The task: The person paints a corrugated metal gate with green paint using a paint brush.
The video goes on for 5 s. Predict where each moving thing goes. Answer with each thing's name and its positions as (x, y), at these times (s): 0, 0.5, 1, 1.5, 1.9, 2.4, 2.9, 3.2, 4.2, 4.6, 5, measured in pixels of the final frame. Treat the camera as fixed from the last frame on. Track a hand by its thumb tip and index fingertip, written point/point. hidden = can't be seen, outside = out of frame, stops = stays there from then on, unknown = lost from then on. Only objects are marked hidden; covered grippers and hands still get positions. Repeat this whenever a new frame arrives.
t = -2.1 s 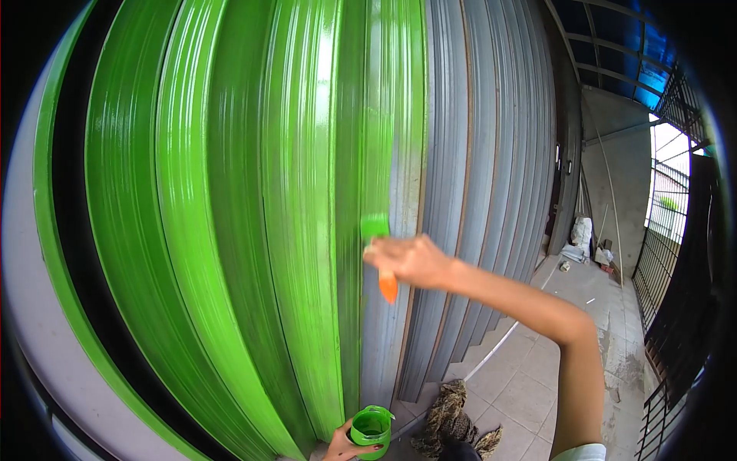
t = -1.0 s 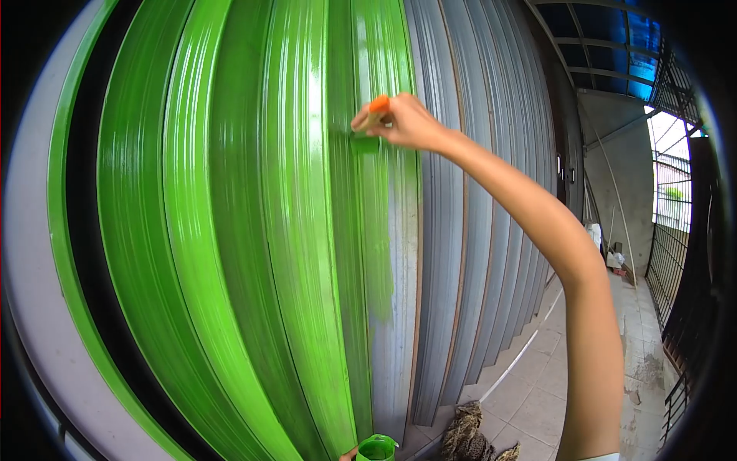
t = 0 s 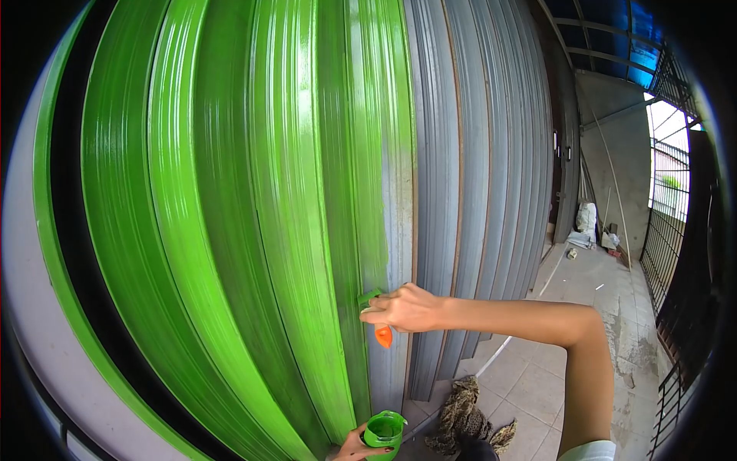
paint brush with orange-tipped handle: (378, 316) (374, 302) (375, 286) (374, 309) (383, 375) (382, 322) (371, 259) (379, 301) (417, 429) (411, 441) (431, 419)
left hand: (387, 450)/(382, 426) (396, 450)/(390, 423) (395, 455)/(390, 426) (394, 452)/(387, 425) (397, 450)/(390, 422) (398, 452)/(393, 424) (398, 451)/(394, 424) (398, 450)/(393, 422) (393, 444)/(387, 409) stops
right hand: (382, 295)/(371, 300) (368, 300)/(363, 293) (371, 289)/(364, 278) (378, 314)/(364, 307) (386, 375)/(373, 370) (386, 324)/(373, 316) (385, 260)/(362, 259) (382, 296)/(367, 294) (416, 435)/(405, 430) (410, 447)/(402, 442) (419, 428)/(415, 419)

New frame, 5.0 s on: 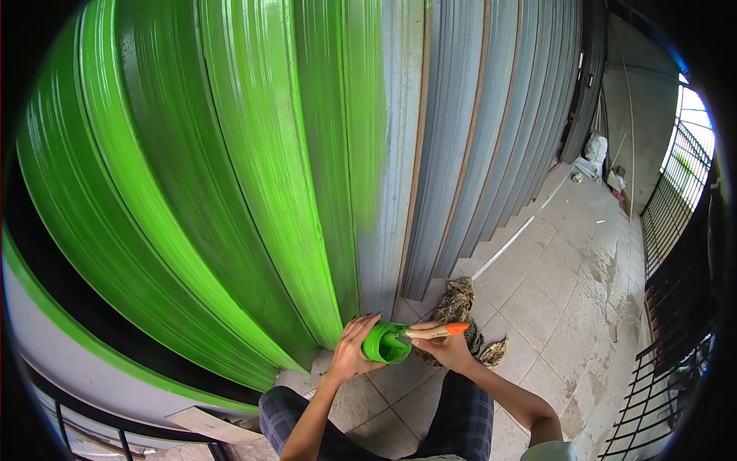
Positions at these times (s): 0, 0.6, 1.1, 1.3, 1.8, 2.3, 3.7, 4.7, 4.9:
paint brush with orange-tipped handle: (427, 332) (437, 278) (386, 227) (375, 288) (370, 199) (387, 266) (375, 283) (369, 333) (371, 322)
small green paint can: (385, 342) (375, 331) (360, 354) (345, 352) (375, 345) (327, 359) (334, 367) (333, 378) (334, 380)
left hand: (386, 360)/(380, 315) (386, 355)/(361, 312) (372, 380)/(349, 331) (364, 378)/(340, 334) (389, 371)/(366, 327) (352, 382)/(316, 345) (352, 388)/(328, 356) (351, 400)/(326, 366) (352, 401)/(328, 367)
right hand: (412, 342)/(408, 329) (426, 286)/(428, 269) (384, 230)/(372, 219) (380, 289)/(368, 282) (375, 200)/(355, 186) (383, 266)/(372, 258) (369, 284)/(360, 279) (372, 333)/(362, 328) (372, 321)/(362, 316)

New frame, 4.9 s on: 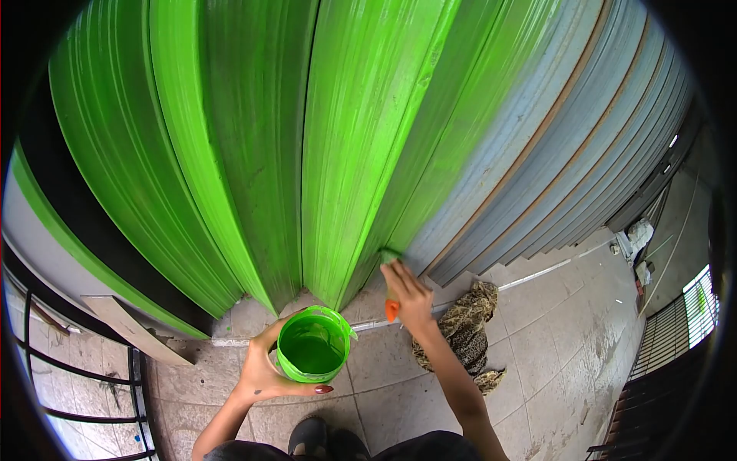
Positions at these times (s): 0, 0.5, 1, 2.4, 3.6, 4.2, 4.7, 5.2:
paint brush with orange-tipped handle: (390, 285) (373, 302) (391, 289) (448, 231) (368, 395) (393, 363) (381, 343) (375, 324)
left hand: (328, 390)/(311, 322) (328, 391)/(312, 323) (325, 386)/(310, 323) (327, 391)/(313, 325) (311, 372)/(327, 329) (318, 373)/(320, 319) (330, 371)/(311, 313) (320, 371)/(291, 315)
right hand: (391, 283)/(383, 271) (375, 304)/(368, 292) (392, 286)/(386, 277) (434, 228)/(431, 212) (359, 399)/(343, 385) (371, 369)/(371, 352) (380, 346)/(383, 328) (375, 329)/(367, 323)

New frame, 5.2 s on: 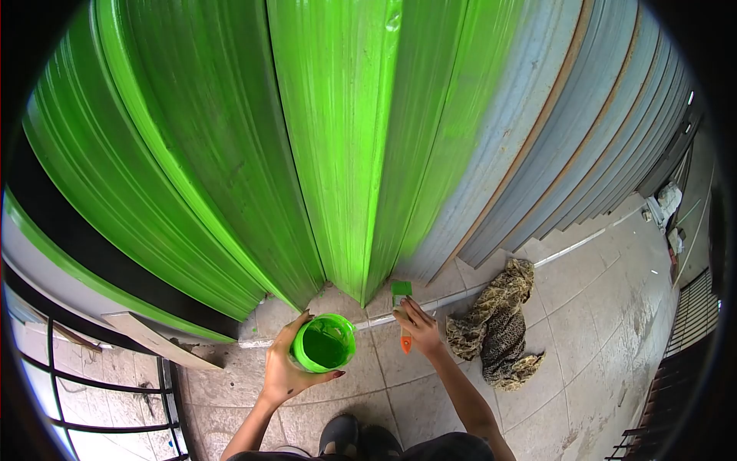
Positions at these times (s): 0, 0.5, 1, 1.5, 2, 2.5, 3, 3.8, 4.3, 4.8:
paint brush with orange-tipped handle: (404, 315) (411, 295) (397, 307) (397, 310) (397, 310) (398, 312) (430, 270) (440, 256) (413, 290) (410, 299)
small green paint can: (324, 343) (322, 352) (324, 354) (319, 354) (318, 356) (318, 356) (319, 356) (322, 355) (317, 355) (323, 360)
left hand: (340, 373)/(307, 315) (340, 381)/(306, 323) (342, 383)/(307, 324) (338, 384)/(303, 325) (337, 386)/(302, 325) (337, 386)/(302, 326) (338, 386)/(303, 325) (342, 387)/(307, 325) (337, 386)/(303, 323) (343, 390)/(309, 326)
right hand: (405, 320)/(395, 314) (406, 298)/(400, 295) (397, 309)/(392, 304) (397, 313)/(391, 307) (396, 314)/(390, 308) (398, 314)/(392, 309) (421, 267)/(417, 266) (430, 255)/(427, 250) (414, 289)/(407, 285) (413, 302)/(405, 296)

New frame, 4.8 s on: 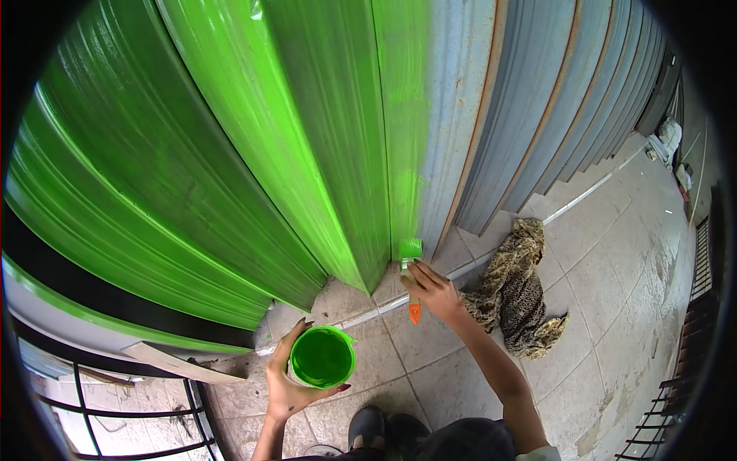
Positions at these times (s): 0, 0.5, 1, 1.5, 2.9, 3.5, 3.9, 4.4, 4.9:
paint brush with orange-tipped handle: (411, 280) (417, 255) (426, 248) (409, 278) (411, 287) (405, 290) (422, 289) (430, 288) (421, 292)
right hand: (416, 282)/(406, 278) (415, 259)/(408, 256) (425, 240)/(416, 234) (409, 277)/(401, 274) (411, 291)/(404, 282) (407, 294)/(400, 284) (421, 293)/(415, 285) stops

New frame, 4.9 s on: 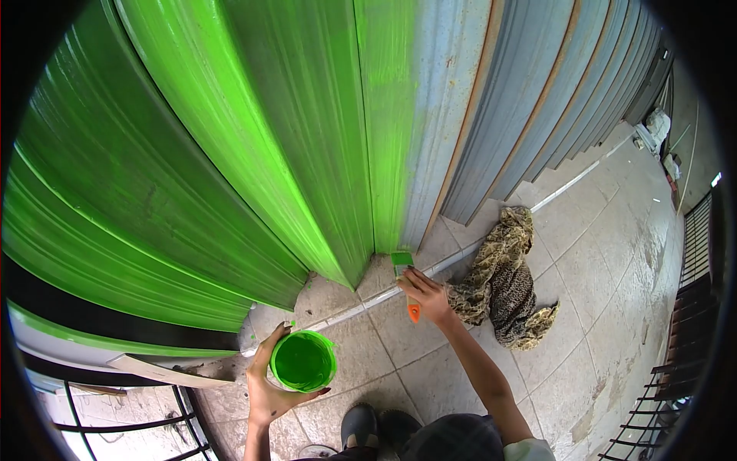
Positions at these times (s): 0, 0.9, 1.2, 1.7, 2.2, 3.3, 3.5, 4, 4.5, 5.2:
paint brush with orange-tipped handle: (408, 286) (396, 279) (397, 293) (394, 284) (394, 280) (417, 279) (429, 276) (427, 279) (419, 283) (409, 277)
right hand: (411, 285)/(403, 281) (399, 281)/(391, 276) (397, 290)/(390, 285) (393, 284)/(386, 278) (395, 283)/(388, 274) (418, 280)/(411, 270) (425, 278)/(419, 270) (425, 280)/(419, 272) (422, 281)/(416, 272) (408, 277)/(403, 273)

